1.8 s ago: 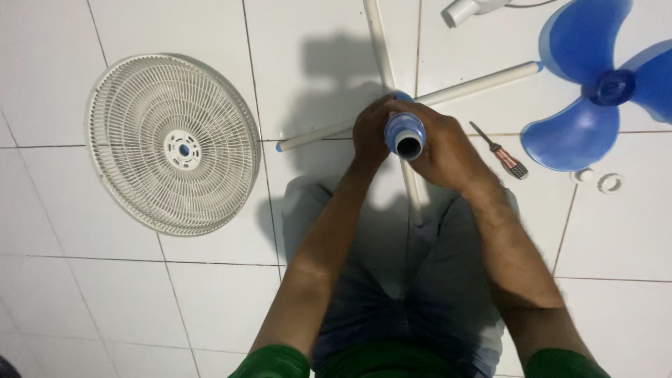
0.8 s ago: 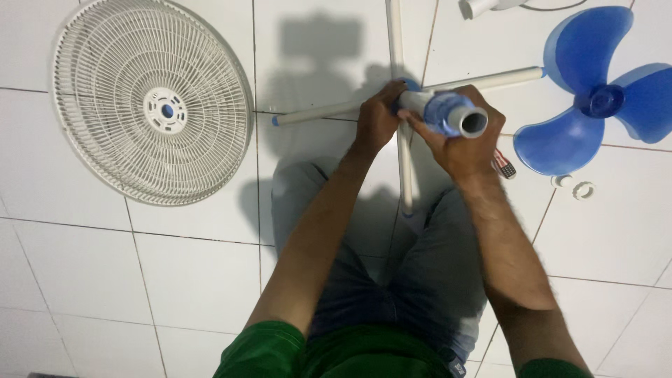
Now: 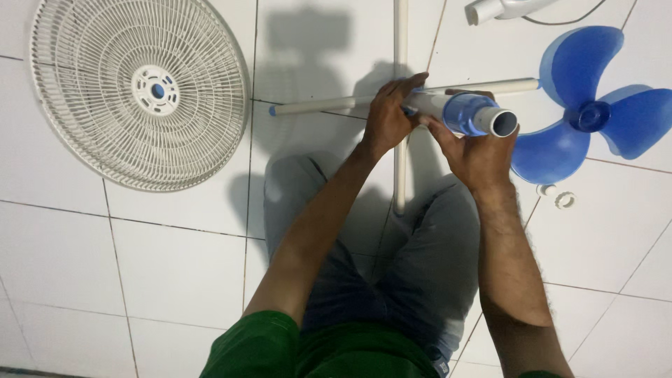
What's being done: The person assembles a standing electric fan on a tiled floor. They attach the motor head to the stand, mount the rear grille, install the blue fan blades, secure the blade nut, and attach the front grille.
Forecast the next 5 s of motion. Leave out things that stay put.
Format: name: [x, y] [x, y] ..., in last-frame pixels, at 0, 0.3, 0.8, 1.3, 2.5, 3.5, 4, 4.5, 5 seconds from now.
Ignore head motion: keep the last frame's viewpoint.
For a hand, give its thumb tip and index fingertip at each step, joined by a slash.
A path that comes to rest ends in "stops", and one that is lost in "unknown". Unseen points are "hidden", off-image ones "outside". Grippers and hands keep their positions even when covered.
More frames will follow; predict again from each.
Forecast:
left hand: [432, 121]/[424, 76] [431, 120]/[418, 79] [428, 123]/[420, 80] [420, 115]/[419, 88] [419, 118]/[420, 87] [418, 113]/[420, 86] [419, 117]/[418, 88] [419, 117]/[418, 87] [419, 115]/[422, 90]
right hand: [422, 119]/[451, 95] [430, 125]/[452, 95] [430, 120]/[450, 92] [424, 126]/[467, 108] [433, 127]/[451, 101] [416, 125]/[458, 110] [419, 120]/[440, 94] [418, 117]/[433, 98] [407, 108]/[414, 105]

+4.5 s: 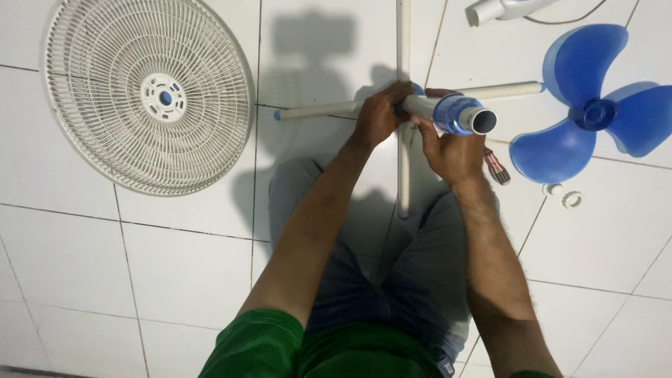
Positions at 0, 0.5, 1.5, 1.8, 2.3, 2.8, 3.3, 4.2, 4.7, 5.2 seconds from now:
white and blue fan stand with cross base: [419, 106] [427, 107] [424, 107] [413, 106] [397, 119] [402, 118] [399, 110] [426, 133] [428, 118] [429, 123]
white fan motor head with blue control panel: [510, 6] [510, 6] [510, 6] [510, 6] outside outside outside outside outside [613, 16]
gray power cord: [567, 22] [567, 22] [567, 22] [567, 22] [567, 22] [567, 22] outside [478, 98] [466, 148] [447, 131]
left hand: [414, 116]/[413, 86] [414, 113]/[417, 89] [407, 106]/[414, 86] [413, 116]/[409, 86] [395, 123]/[395, 97] [397, 120]/[402, 93] [389, 111]/[394, 83] [450, 127]/[443, 92] [451, 103]/[450, 67] [453, 98]/[450, 65]
right hand: [413, 116]/[428, 97] [402, 107]/[408, 103] [413, 89]/[419, 99] [417, 135]/[438, 85] outside/[558, 0] outside outside outside [608, 52]/outside [520, 44]/outside

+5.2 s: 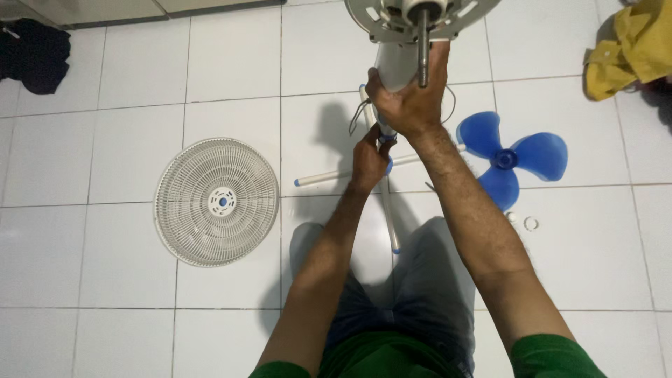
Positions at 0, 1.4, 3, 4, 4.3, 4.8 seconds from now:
white fan motor head with blue control panel: [404, 58] [391, 69] hidden [413, 85] [413, 95] [413, 95]
gray power cord: [357, 113] [358, 121] [362, 116] [327, 114] [339, 119] [314, 139]
left hand: [394, 141]/[385, 123] [390, 140]/[380, 125] [391, 140]/[386, 126] [317, 104]/[316, 114] [340, 121]/[332, 100] [285, 146]/[299, 128]

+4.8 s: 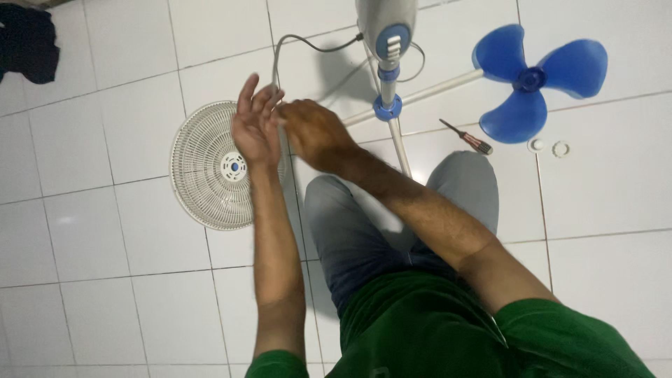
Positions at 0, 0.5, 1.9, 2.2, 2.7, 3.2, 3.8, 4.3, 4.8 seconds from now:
white and blue fan stand with cross base: [387, 102] [387, 102] [387, 102] [387, 102] [387, 102] [397, 106] [397, 103] [392, 111] [366, 114]
white fan motor head with blue control panel: [387, 19] [387, 19] [387, 19] [387, 19] [387, 19] outside outside outside [409, 7]
gray power cord: [276, 89] [230, 146] [176, 50] [214, 49] [270, 48] [291, 76] stops
left hand: [251, 101]/[266, 76] [234, 92]/[245, 84] outside [192, 10]/outside [262, 54]/[260, 39] [401, 73]/[379, 56] [391, 69]/[386, 61] [401, 66]/[394, 52] [310, 159]/[298, 151]
right hand: [284, 126]/[283, 118] [264, 154]/[258, 148] [369, 152]/[375, 145] [412, 122]/[420, 113] [437, 121]/[456, 97] [340, 16]/outside [342, 5]/outside [352, 8]/outside [396, 16]/outside

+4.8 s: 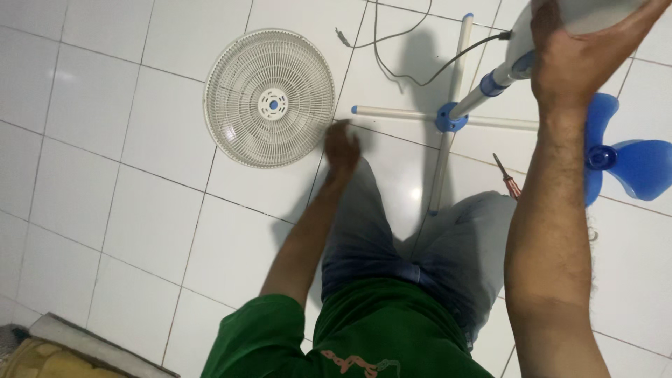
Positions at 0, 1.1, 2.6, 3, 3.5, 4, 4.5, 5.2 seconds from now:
white fan motor head with blue control panel: [567, 21] [585, 6] hidden hidden outside stops
white plastic rear fan grille: [272, 103] [276, 98] [361, 83] [419, 65] [485, 42] outside outside outside
left hand: [357, 131]/[349, 118] [303, 136]/[303, 129] [174, 167]/[144, 154] [207, 125]/[222, 107] [242, 83]/[251, 64] [518, 61]/[601, 16] [450, 94]/outside outside
right hand: [544, 25]/outside [558, 12]/outside [525, 123]/[512, 130] [589, 128]/[606, 108] [625, 131]/[641, 114] outside outside outside

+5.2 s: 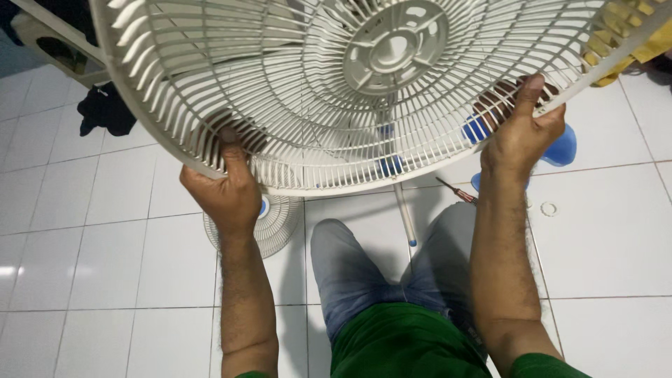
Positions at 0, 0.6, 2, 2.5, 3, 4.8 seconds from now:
white plastic rear fan grille: [395, 47] [372, 51] [346, 54] [340, 54] [341, 54] hidden
left hand: [230, 131]/[237, 133] [219, 122]/[230, 137] [211, 106]/[221, 109] [208, 106]/[218, 103] [213, 105]/[222, 106] [332, 73]/[292, 48]
right hand: [538, 77]/[536, 75] [550, 62]/[544, 59] [528, 47]/[526, 44] unknown

